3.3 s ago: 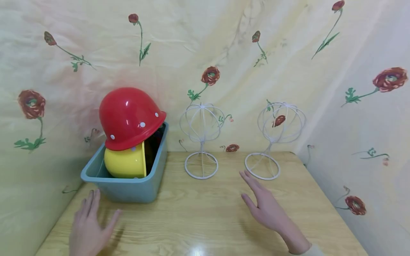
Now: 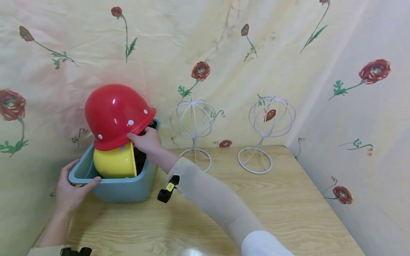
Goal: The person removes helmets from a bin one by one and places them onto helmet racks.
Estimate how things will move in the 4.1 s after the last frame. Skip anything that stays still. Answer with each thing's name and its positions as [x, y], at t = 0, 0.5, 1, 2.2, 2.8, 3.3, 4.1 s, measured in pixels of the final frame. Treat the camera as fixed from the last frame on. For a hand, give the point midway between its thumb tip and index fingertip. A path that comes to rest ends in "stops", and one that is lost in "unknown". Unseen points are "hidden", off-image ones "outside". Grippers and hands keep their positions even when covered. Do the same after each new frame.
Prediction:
red safety helmet: [118, 117] [122, 112] [120, 110] [154, 81] [192, 67] [224, 60] [264, 58]
left hand: [95, 168] [95, 170] [95, 167] [92, 176] stops
right hand: [137, 133] [142, 122] [148, 121] [190, 106] [229, 97] [258, 92] [294, 92]

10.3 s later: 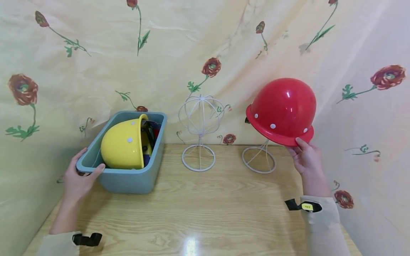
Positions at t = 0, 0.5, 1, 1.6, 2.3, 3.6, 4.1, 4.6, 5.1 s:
right hand: [304, 133] [307, 133] [304, 136] [266, 156] [239, 167] [210, 168] [201, 167] [189, 166] [174, 161]

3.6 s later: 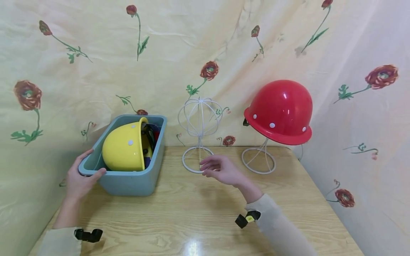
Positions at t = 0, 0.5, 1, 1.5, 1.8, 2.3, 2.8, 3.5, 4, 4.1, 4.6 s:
yellow safety helmet: [125, 147] [125, 147] [125, 147] [125, 147] [125, 147] [125, 147] [124, 147] [124, 146] [129, 136] [129, 134] [131, 124]
right hand: [209, 169] [201, 168] [188, 167] [174, 163] [164, 156] [150, 153] [144, 155] [144, 149] [156, 143] [157, 143] [161, 137]

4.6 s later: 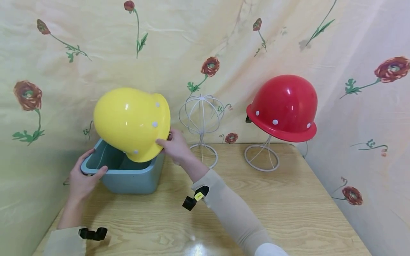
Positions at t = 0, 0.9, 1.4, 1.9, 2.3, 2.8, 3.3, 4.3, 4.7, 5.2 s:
yellow safety helmet: [132, 123] [151, 94] [168, 82] [182, 75] [191, 70] [202, 67] [209, 69] [209, 77] [210, 80] [207, 86]
right hand: [162, 135] [180, 115] [195, 107] [207, 103] [215, 100] [226, 98] [229, 99] [229, 104] [229, 107] [225, 110]

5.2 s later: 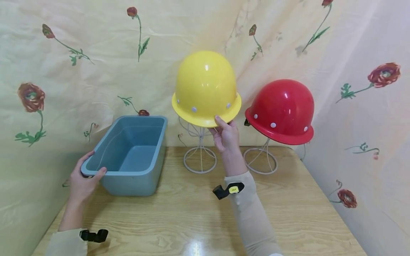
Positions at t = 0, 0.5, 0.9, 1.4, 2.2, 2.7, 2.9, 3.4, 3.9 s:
yellow safety helmet: [206, 90] [204, 94] [203, 98] [202, 102] [201, 106] [201, 110] [200, 110] [200, 111] hidden
right hand: [224, 113] [223, 116] [222, 119] [221, 121] [220, 125] [220, 128] [219, 130] [218, 132] unknown

